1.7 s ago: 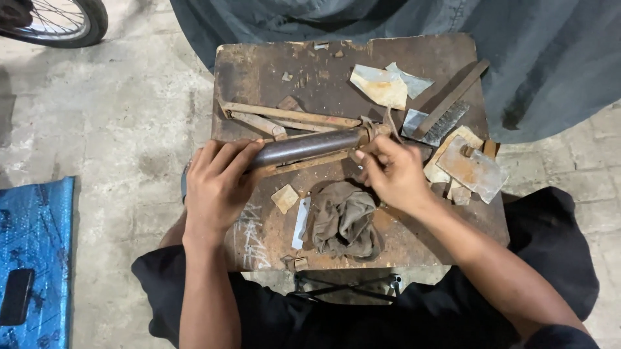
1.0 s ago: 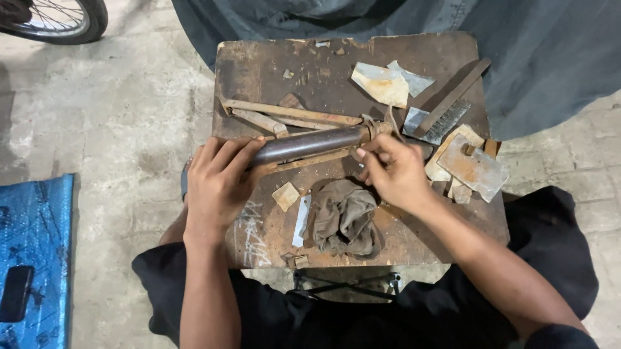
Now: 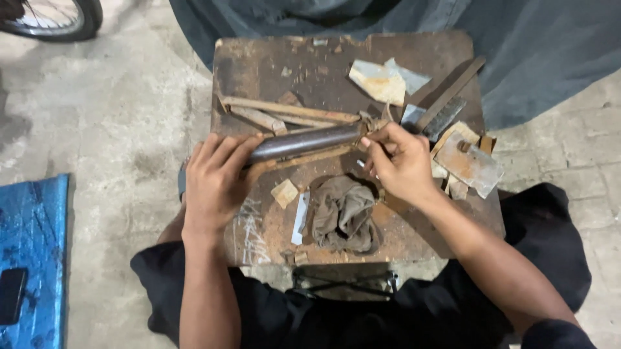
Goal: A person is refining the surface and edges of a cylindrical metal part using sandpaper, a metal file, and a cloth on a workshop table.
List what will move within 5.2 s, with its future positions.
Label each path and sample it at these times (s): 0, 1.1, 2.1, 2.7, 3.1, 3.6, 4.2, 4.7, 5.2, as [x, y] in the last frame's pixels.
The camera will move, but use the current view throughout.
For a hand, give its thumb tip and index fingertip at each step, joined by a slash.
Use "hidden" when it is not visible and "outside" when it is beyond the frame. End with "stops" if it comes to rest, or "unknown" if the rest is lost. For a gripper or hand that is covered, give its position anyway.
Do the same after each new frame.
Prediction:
brown cloth rag: [342, 214] [351, 219] [351, 171] [329, 180] [333, 180] [355, 178] [352, 177] [354, 173] [366, 162]
brown sandpaper piece: [369, 143] [380, 174] stops
right hand: [368, 143]/[365, 143] [377, 196]/[364, 186] [367, 161]/[363, 163] [344, 162]/[335, 160] [349, 160]/[342, 159] [379, 154]/[384, 157] [366, 154]/[369, 160] [377, 144]/[377, 147] [364, 144]/[364, 141]

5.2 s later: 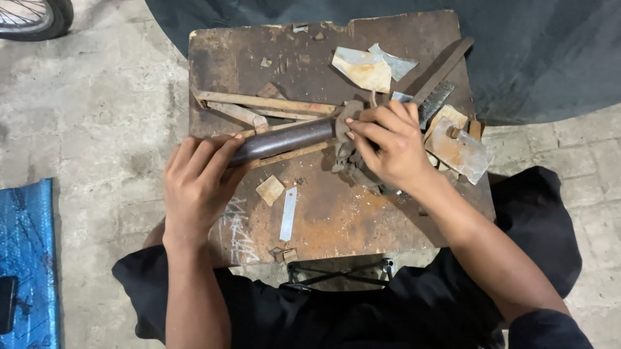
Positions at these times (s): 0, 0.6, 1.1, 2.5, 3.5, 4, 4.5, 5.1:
rusty folding metal stand: [285, 133] [286, 133] [286, 133] [265, 144] [272, 141] [262, 146] [264, 140] [271, 141]
brown cloth rag: [353, 150] [367, 162] [359, 158] [318, 173] [256, 177] [289, 178] [276, 175] [311, 152]
left hand: [247, 158]/[241, 143] [249, 157]/[241, 141] [249, 158]/[242, 142] [244, 175]/[216, 145] [213, 178]/[201, 158] [216, 175]/[202, 157] [219, 174]/[202, 151] [218, 171]/[201, 147]
right hand: [351, 132]/[351, 128] [376, 148]/[374, 146] [356, 134]/[352, 124] [308, 133]/[305, 118] [245, 167]/[231, 145] [270, 159]/[268, 133] [278, 153]/[269, 123] [294, 163]/[298, 120]

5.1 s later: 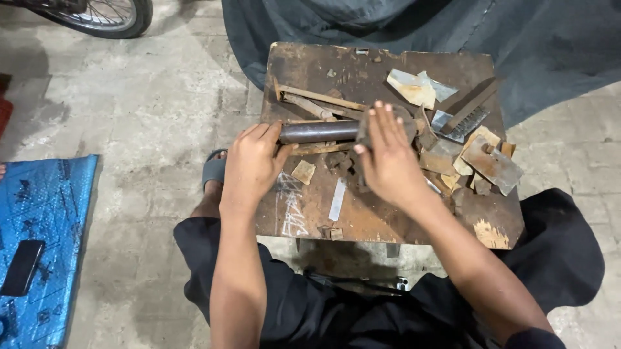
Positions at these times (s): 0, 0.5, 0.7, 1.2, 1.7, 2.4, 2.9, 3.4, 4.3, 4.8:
rusty folding metal stand: [340, 128] [342, 126] [340, 128] [338, 128] [342, 125] [343, 126] [346, 122] [349, 123] [349, 130] [358, 112]
brown cloth rag: [374, 141] [353, 132] [356, 143] [374, 161] [372, 167] [382, 164] [370, 161] [330, 178] [346, 167] [346, 167]
left hand: [290, 147]/[281, 125] [293, 149]/[282, 128] [291, 150]/[282, 129] [292, 148]/[282, 129] [291, 148]/[282, 127] [295, 148]/[282, 129] [309, 145]/[285, 131] [306, 129]/[289, 129] [281, 158]/[270, 144] [275, 136]/[276, 138]
right hand: [357, 148]/[366, 113] [327, 154]/[323, 132] [351, 148]/[352, 133] [403, 141]/[403, 136] [404, 157]/[401, 152] [413, 141]/[413, 132] [399, 162]/[395, 156] [337, 203]/[328, 198] [428, 149]/[433, 124] [436, 127]/[440, 119]

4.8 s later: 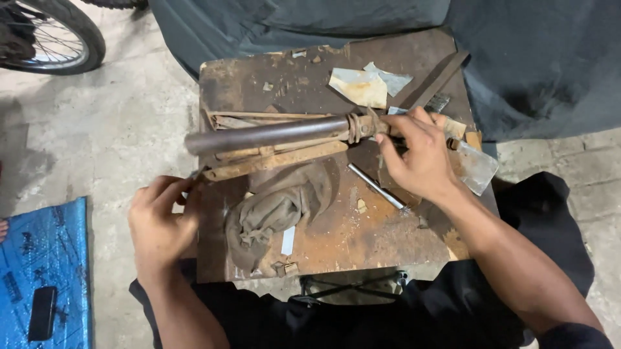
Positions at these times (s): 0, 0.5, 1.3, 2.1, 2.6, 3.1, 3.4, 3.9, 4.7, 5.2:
rusty folding metal stand: [283, 140] [296, 138] [307, 142] [310, 147] [307, 137] [305, 135] [309, 147] [313, 156] [321, 161] [316, 162]
left hand: [196, 186]/[197, 187] [174, 176]/[182, 187] [208, 162]/[219, 191] [239, 167]/[213, 142] [218, 126]/[235, 114] [208, 121]/[227, 113] [215, 144]/[230, 131] [199, 140]/[228, 141] [226, 143]/[244, 147] [225, 156]/[231, 183]
right hand: [378, 137]/[381, 127] [416, 108]/[412, 121] [411, 123]/[412, 128] [392, 116]/[405, 117] [413, 92]/[398, 115] [420, 76]/[393, 116] [414, 89]/[392, 116] [425, 108]/[399, 126] [412, 117]/[404, 136] [404, 121]/[413, 127]

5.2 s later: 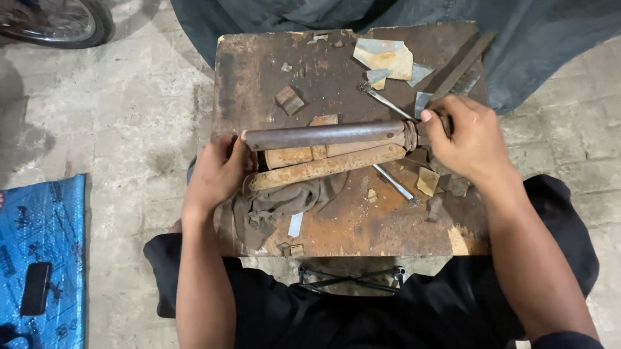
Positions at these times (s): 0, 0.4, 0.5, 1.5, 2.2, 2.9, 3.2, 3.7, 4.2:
rusty folding metal stand: [330, 150] [333, 160] [330, 163] [330, 108] [328, 131] [336, 137] stops
worn wooden board: [351, 142] [351, 142] [351, 142] [351, 142] [347, 161] [348, 154] [349, 158] [353, 153] [351, 159]
left hand: [245, 135]/[248, 163] [262, 144]/[249, 171] [256, 141]/[243, 168] [224, 114]/[217, 100] [247, 197]/[228, 212] [236, 201]/[216, 210] [224, 182]/[219, 193] [222, 158]/[228, 156] [202, 156]/[225, 153]
right hand: [427, 113]/[435, 121] [437, 127]/[443, 152] [439, 130]/[443, 153] [427, 117]/[449, 73] [424, 137]/[440, 96] [429, 149]/[444, 128] [448, 151]/[456, 148] [487, 137]/[493, 135] [496, 141]/[475, 142]

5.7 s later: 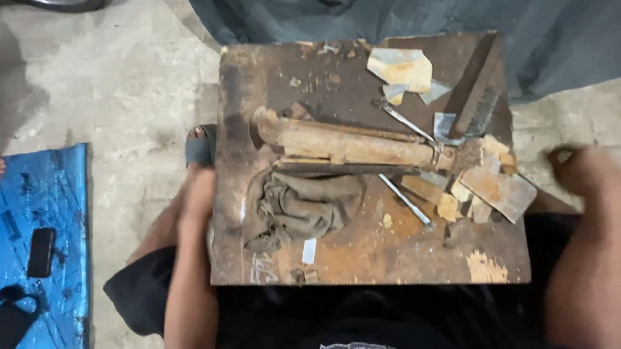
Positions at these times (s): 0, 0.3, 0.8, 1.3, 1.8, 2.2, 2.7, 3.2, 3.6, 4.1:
brown cloth rag: [304, 207] [304, 207] [309, 202] [229, 218] [264, 240] stops
left hand: [215, 167]/[217, 157] [167, 183]/[171, 174] [321, 235]/[319, 227] [249, 200]/[233, 211] [276, 164]/[272, 161] [286, 139]/[278, 109] [264, 123]/[275, 119] [276, 140]/[263, 86] [282, 195]/[264, 182] [268, 180]/[255, 168]
right hand: [548, 156]/[561, 174] [538, 167]/[523, 156] [399, 243]/[397, 240] [432, 198]/[420, 188] [451, 196]/[445, 190] [462, 234]/[470, 234] [492, 204]/[496, 206] [486, 194]/[484, 187] [496, 188]/[486, 180] [494, 185]/[483, 175]

